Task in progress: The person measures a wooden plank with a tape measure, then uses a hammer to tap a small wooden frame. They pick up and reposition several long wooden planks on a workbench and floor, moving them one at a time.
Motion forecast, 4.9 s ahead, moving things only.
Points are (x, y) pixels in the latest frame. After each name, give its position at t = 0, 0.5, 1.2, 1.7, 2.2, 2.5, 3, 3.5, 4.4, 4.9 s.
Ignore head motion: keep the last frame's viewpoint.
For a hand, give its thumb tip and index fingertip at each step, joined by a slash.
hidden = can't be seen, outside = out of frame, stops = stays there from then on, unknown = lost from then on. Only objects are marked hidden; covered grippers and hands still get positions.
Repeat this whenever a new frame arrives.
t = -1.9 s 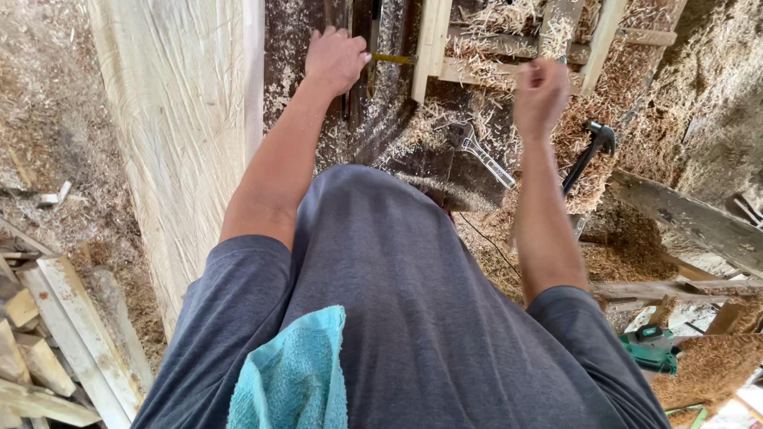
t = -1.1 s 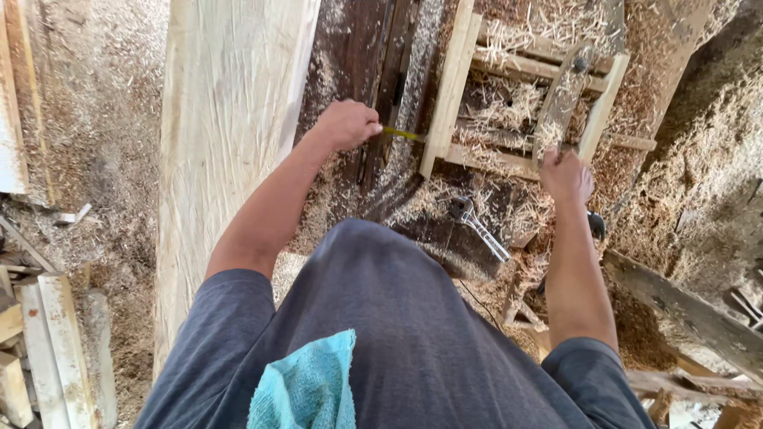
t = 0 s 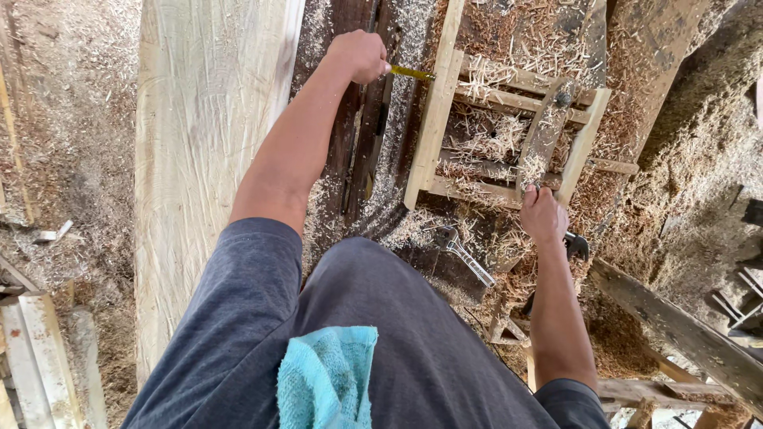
red and yellow tape measure: (380, 67) (379, 50) (380, 53) (378, 52) (362, 53) (448, 126) (463, 134) stops
left hand: (387, 71)/(377, 73) (386, 52)/(373, 62) (389, 53)/(374, 65) (389, 52)/(376, 61) (392, 48)/(375, 42) (476, 146)/(456, 123) (450, 199)/(446, 160) (419, 209)/(403, 185) (354, 308)/(362, 299) (327, 326)/(323, 311)
right hand: (532, 186)/(533, 204) (530, 186)/(535, 203) (531, 185)/(536, 204) (548, 159)/(553, 179) (563, 89)/(568, 115) (567, 90)/(563, 112) (561, 99)/(570, 102) (560, 99)/(568, 104) (531, 185)/(543, 191) (492, 218)/(494, 227)

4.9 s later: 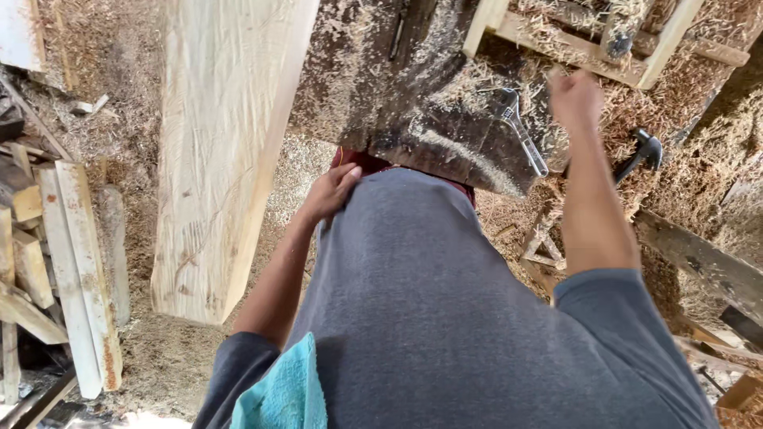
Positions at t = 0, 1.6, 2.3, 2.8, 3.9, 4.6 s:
silver adjustable wrench: (523, 135) (647, 94) (634, 93) (668, 56) (610, 96) (610, 107)
left hand: (358, 173)/(353, 167) (366, 219)/(332, 219) (386, 208)/(388, 205) (369, 196)/(371, 198) (384, 212)/(383, 218) (383, 210)/(380, 214)
right hand: (559, 82)/(558, 97) (647, 94)/(636, 107) (633, 72)/(623, 76) (653, 54)/(650, 69) (628, 68)/(610, 82) (625, 71)/(619, 75)

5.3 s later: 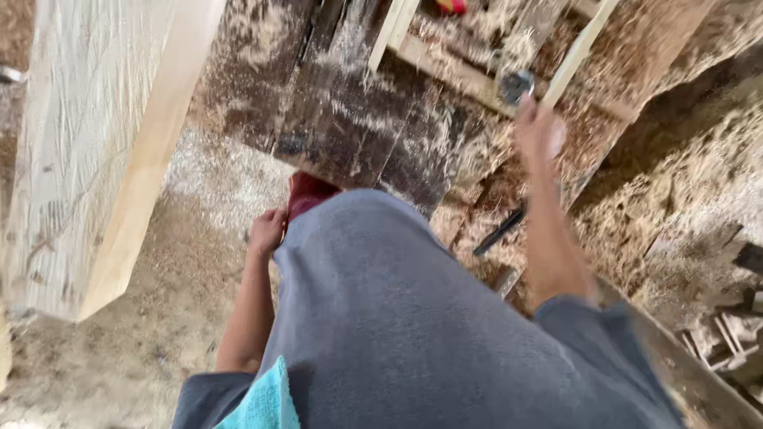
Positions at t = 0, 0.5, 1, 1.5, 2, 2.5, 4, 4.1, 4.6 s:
silver adjustable wrench: (531, 116) (604, 33) (613, 4) (603, 8) (566, 38) outside outside outside (607, 25)
left hand: (284, 209)/(285, 215) (282, 213)/(286, 220) (281, 213)/(284, 218) (282, 208)/(285, 213) (281, 191)/(282, 197) (282, 209)/(284, 215) (284, 199)/(283, 207) stops
right hand: (523, 99)/(517, 122) (596, 23)/(590, 40) outside/(590, 5) (596, 3)/(585, 19) (577, 13)/(560, 25) outside outside/(610, 5) outside/(609, 3) outside/(601, 27)

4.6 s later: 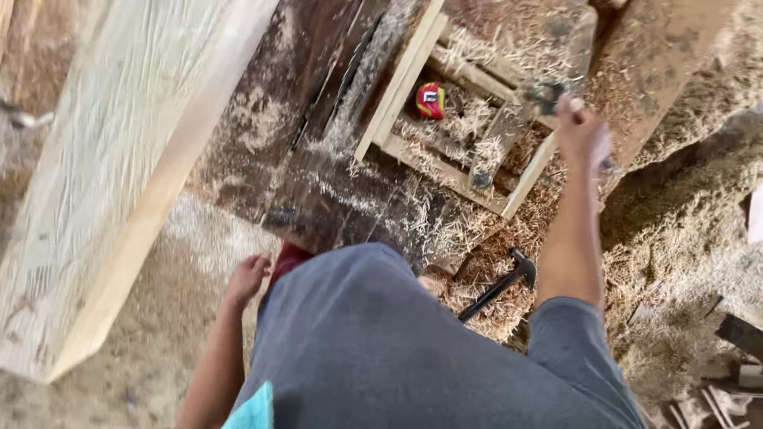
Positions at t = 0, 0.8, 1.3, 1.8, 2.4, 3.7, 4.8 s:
silver adjustable wrench: (572, 126) (560, 129) (591, 83) (577, 130) (517, 192) (519, 189) (463, 307)
left hand: (269, 259)/(269, 261) (272, 252)/(272, 256) (270, 258)/(270, 262) (272, 253)/(270, 256) (268, 253)/(272, 254) (260, 284)/(267, 288) (253, 259)/(252, 260)
right hand: (562, 99)/(568, 126) (557, 98)/(556, 125) (553, 86)/(580, 95) (565, 112)/(565, 136) (503, 187)/(519, 198) (509, 187)/(520, 208) (464, 305)/(474, 291)

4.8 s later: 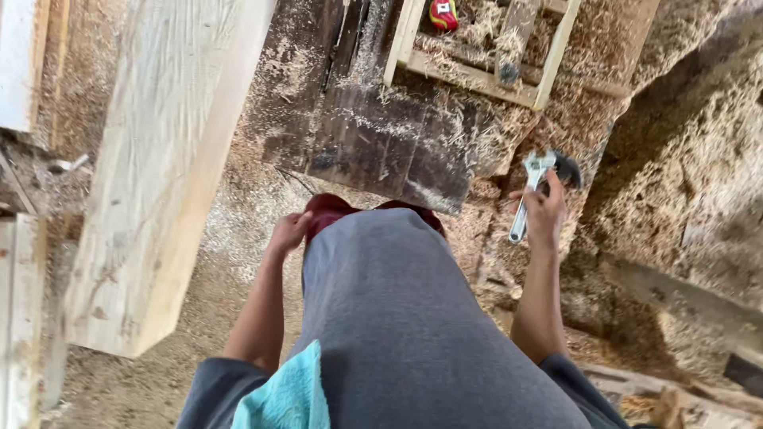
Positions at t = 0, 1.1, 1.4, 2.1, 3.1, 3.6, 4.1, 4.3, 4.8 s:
silver adjustable wrench: (529, 194) (131, 328) (105, 318) (158, 180) (229, 156) hidden hidden hidden hidden
black claw hammer: (565, 174) (565, 174) (565, 174) (565, 174) (565, 174) (565, 174) (565, 174) (556, 189) (624, 74)
left hand: (308, 217)/(306, 223) (120, 310)/(146, 319) (77, 290)/(117, 295) (164, 149)/(174, 150) (232, 133)/(239, 136) (153, 144)/(163, 148) (65, 102)/(84, 104) (243, 99)/(255, 101) (401, 75)/(400, 82)
right hand: (530, 189)/(536, 177) (216, 323)/(223, 319) (203, 329)/(212, 318) (202, 186)/(227, 210) (276, 200)/(289, 210) (188, 194)/(213, 190) (507, 221)/(527, 233) (519, 219)/(536, 232) (589, 123)/(589, 132)

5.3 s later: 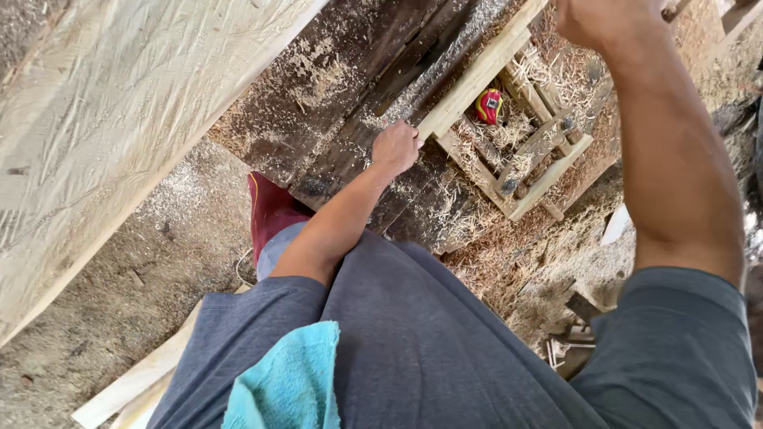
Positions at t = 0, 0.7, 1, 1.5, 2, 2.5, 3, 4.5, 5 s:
black claw hammer: (555, 164) (519, 11) (565, 16) (434, 136) (565, 25) (539, 128) (461, 188) stops
left hand: (419, 144)/(416, 142) (421, 149)/(414, 149) (420, 143)/(410, 145) (416, 146)/(411, 148) (419, 148)/(413, 154) (390, 171)/(382, 171) (288, 226)/(287, 218) (366, 246)/(362, 244) (369, 243)/(366, 241)
right hand: (571, 20)/(568, 12) (556, 41)/(552, 29) (574, 48)/(569, 27) (466, 161)/(456, 139) (559, 54)/(564, 32) (521, 162)/(538, 148) (431, 247)/(435, 238) (402, 263)/(402, 258) (406, 256)/(402, 254)

